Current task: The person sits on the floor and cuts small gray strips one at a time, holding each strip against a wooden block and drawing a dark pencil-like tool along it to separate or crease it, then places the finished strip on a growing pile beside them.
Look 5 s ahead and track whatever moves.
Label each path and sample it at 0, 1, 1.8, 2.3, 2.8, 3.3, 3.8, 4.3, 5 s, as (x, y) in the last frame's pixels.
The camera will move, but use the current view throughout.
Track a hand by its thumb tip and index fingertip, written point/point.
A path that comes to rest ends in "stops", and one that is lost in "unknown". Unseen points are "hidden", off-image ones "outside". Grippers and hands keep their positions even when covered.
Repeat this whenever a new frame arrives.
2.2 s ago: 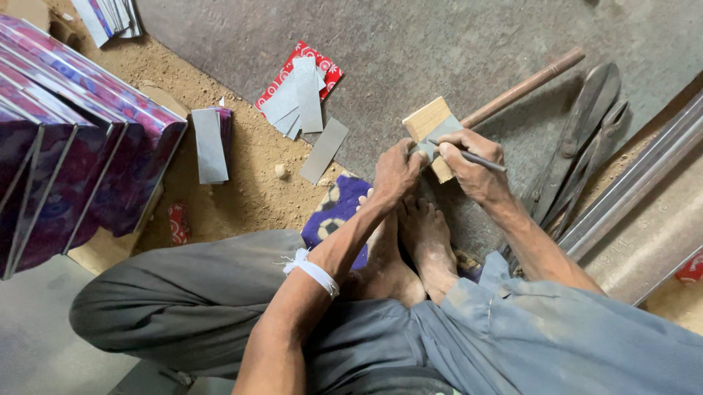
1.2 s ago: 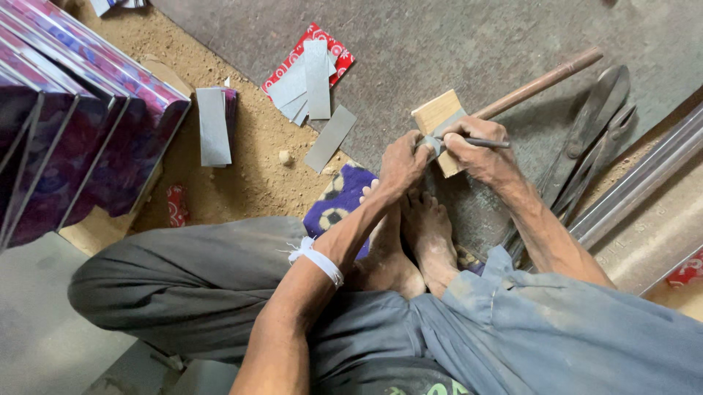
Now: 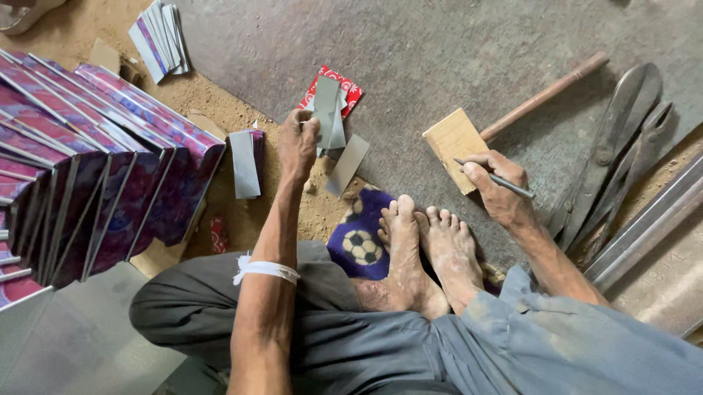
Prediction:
dark metal scribing tool: (497, 179) (493, 179) (492, 178) (479, 152) (478, 150) (481, 156) (484, 162) (495, 163) (542, 170)
notched gray metal template: (326, 106) (351, 140) (354, 151) (419, 155) (443, 168) (456, 186) (460, 174) (469, 181) (464, 143)
gray metal strip: (333, 123) (314, 108) (315, 102) stops
gray metal strip: (347, 165) (347, 165) (351, 160) (419, 159) (440, 175) (456, 190) (458, 177) (468, 181) (465, 140)
left hand: (314, 118)/(314, 116) (336, 143)/(332, 144) (351, 167)/(335, 154) (408, 177)/(408, 164) (441, 183)/(441, 168) (440, 199)/(446, 186) (431, 174)/(434, 164) (450, 182)/(451, 187) (452, 148)/(453, 160)
right hand: (469, 166)/(468, 161) (466, 165)/(466, 161) (464, 163)/(464, 158) (469, 155)/(465, 141) (460, 162)/(462, 133) (472, 194)/(459, 156) (476, 182)/(475, 143) (492, 189)/(492, 150) (519, 172)/(516, 163)

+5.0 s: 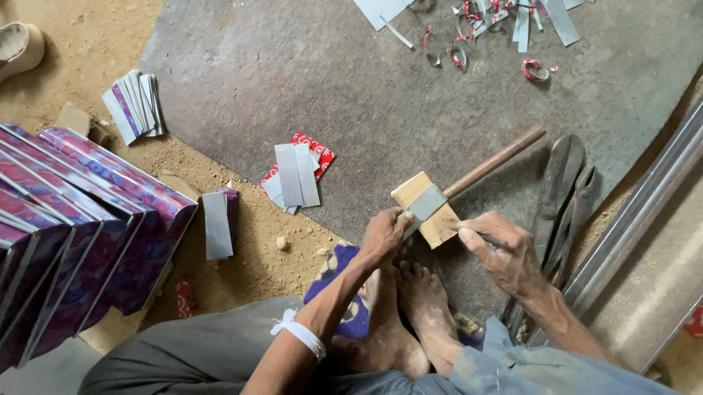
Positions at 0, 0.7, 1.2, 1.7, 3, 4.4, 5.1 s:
dark metal scribing tool: (485, 237) (494, 207) (453, 234) (434, 264) (479, 216) (476, 258) (428, 289)
notched gray metal template: (421, 208) (421, 210) (431, 199) (415, 213) (436, 232) (418, 216) (424, 217)
gray metal strip: (421, 208) (421, 210) (431, 199) (415, 214) (437, 232) (418, 216) (424, 217)
left hand: (411, 214)/(413, 224) (411, 211)/(418, 221) (417, 211)/(431, 207) (413, 217)/(406, 187) (427, 246)/(428, 216) (403, 226)/(400, 219) (418, 220)/(419, 206)
right hand: (467, 239)/(464, 230) (475, 194)/(471, 194) (431, 242)/(427, 237) (428, 268)/(433, 247) (456, 224)/(454, 216) (447, 241)/(443, 234) (434, 276)/(425, 256)

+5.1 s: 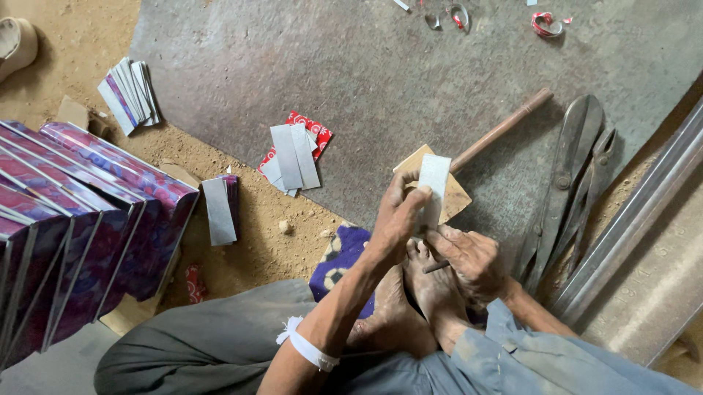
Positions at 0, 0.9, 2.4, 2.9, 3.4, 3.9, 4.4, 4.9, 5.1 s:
dark metal scribing tool: (437, 266) (428, 277) (460, 224) (464, 229) (458, 229) (479, 202) (493, 195) (482, 220) (478, 218)
notched gray metal template: (431, 192) (445, 201) (416, 189) (417, 189) (417, 188) (430, 192) (442, 205) (433, 191) (436, 191)
gray metal strip: (431, 192) (446, 201) (416, 189) (417, 189) (417, 188) (430, 192) (442, 205) (433, 191) (435, 191)
left hand: (424, 196)/(426, 181) (438, 211)/(440, 181) (412, 195)/(410, 167) (412, 196)/(410, 169) (412, 194)/(410, 168) (420, 200)/(422, 170) (423, 214)/(418, 221) (418, 202)/(412, 202) (419, 201)/(415, 199)
right hand: (443, 253)/(432, 233) (433, 261)/(428, 249) (444, 221)/(439, 212) (449, 219)/(445, 211) (439, 221)/(437, 217) (475, 189)/(465, 196) (468, 191)/(465, 196) (462, 203)/(460, 200) (455, 203)/(450, 198)

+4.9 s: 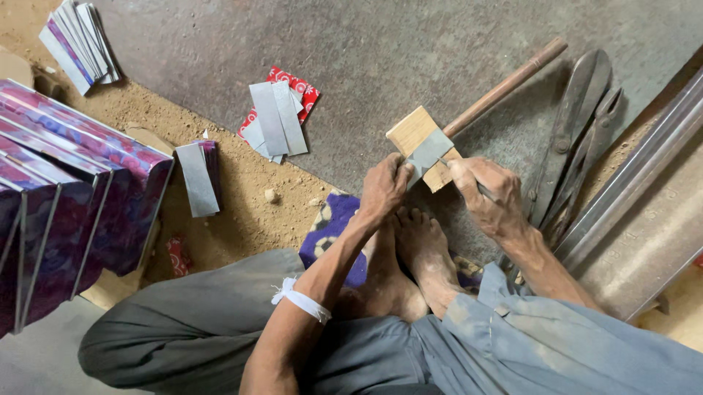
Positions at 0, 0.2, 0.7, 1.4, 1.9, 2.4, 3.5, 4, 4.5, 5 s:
dark metal scribing tool: (478, 184) (473, 182) (457, 188) (462, 165) (463, 162) (484, 171) (462, 178) (462, 182) (463, 180) (457, 176)
notched gray metal template: (426, 155) (429, 155) (432, 152) (431, 152) (429, 154) (418, 146) (428, 177) stops
gray metal strip: (269, 118) (269, 118) (269, 118) (269, 118) (269, 118) (269, 118) (269, 118) (280, 109) (278, 108) (241, 121)
gray metal strip: (426, 155) (428, 155) (432, 153) (430, 153) (428, 154) (418, 147) (277, 115) (280, 106) (278, 106) (221, 125)
left hand: (410, 166)/(404, 166) (411, 165)/(407, 163) (414, 165)/(410, 163) (417, 163)/(413, 164) (415, 166)/(411, 165) (408, 164)/(395, 156) (364, 151)/(358, 145) (293, 126)/(268, 123) (289, 125)/(275, 128) (228, 135)/(230, 122)
right hand: (458, 167)/(455, 163) (450, 167)/(445, 161) (437, 170)/(434, 162) (436, 158)/(431, 160) (438, 155)/(430, 156) (457, 156)/(446, 153) (438, 177)/(437, 192) (439, 176)/(437, 194) (439, 176)/(437, 191) (435, 174)/(432, 184)

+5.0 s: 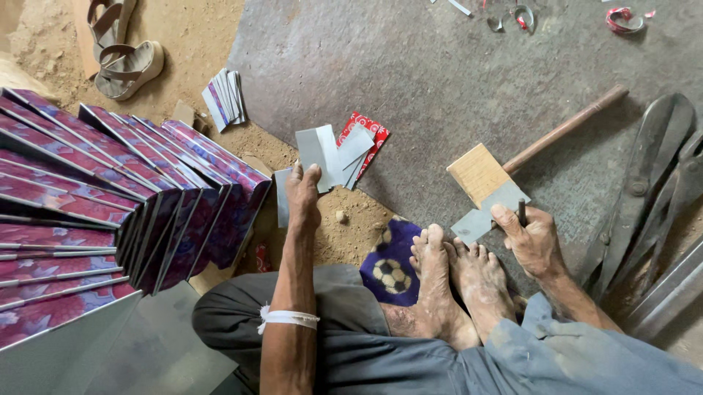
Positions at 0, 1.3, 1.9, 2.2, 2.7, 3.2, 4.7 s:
dark metal scribing tool: (522, 214) (550, 223) (548, 227) (547, 220) (550, 224) (542, 220) (537, 219)
notched gray metal template: (490, 213) (518, 220) (518, 224) (516, 217) (520, 220) (511, 217) (508, 217)
gray metal strip: (327, 156) (398, 187) stops
gray metal strip: (312, 158) (388, 183) stops
small bunch of gray metal strips: (353, 154) (353, 154) (353, 154) (353, 154) (344, 157) (328, 163) (342, 158)
left hand: (316, 167)/(318, 157) (374, 183)/(364, 175) (335, 160)/(331, 157) (325, 164)/(328, 161) (341, 165)/(326, 158) (312, 172)/(315, 170) (349, 173)/(333, 168)
right hand: (498, 211)/(495, 221) (527, 218)/(525, 231) (526, 222)/(524, 239) (524, 216)/(521, 231) (528, 219)/(524, 235) (519, 215)/(516, 233) (516, 215)/(511, 229)

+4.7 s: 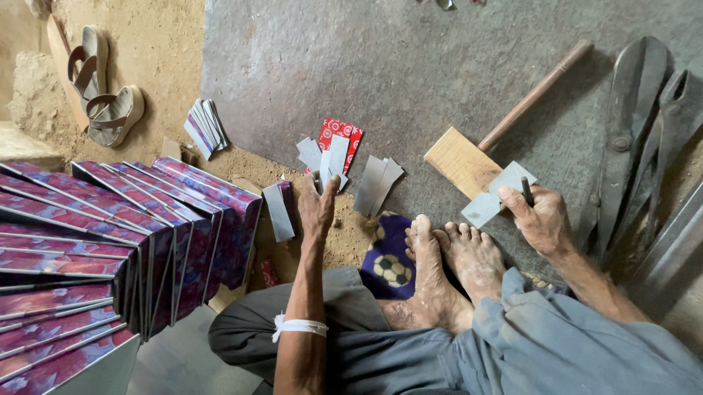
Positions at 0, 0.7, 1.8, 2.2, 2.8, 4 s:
gray metal strip: (369, 184) (369, 184) (369, 184) (389, 183) hidden hidden
thin stack of gray metal strips: (278, 212) (278, 212) (278, 212) (278, 212) (278, 212) (349, 189)
left hand: (335, 178)/(321, 175) (299, 174)/(294, 176) (385, 199)/(361, 182) (388, 199)/(372, 189) (299, 174)/(280, 170) (348, 199)/(342, 194)

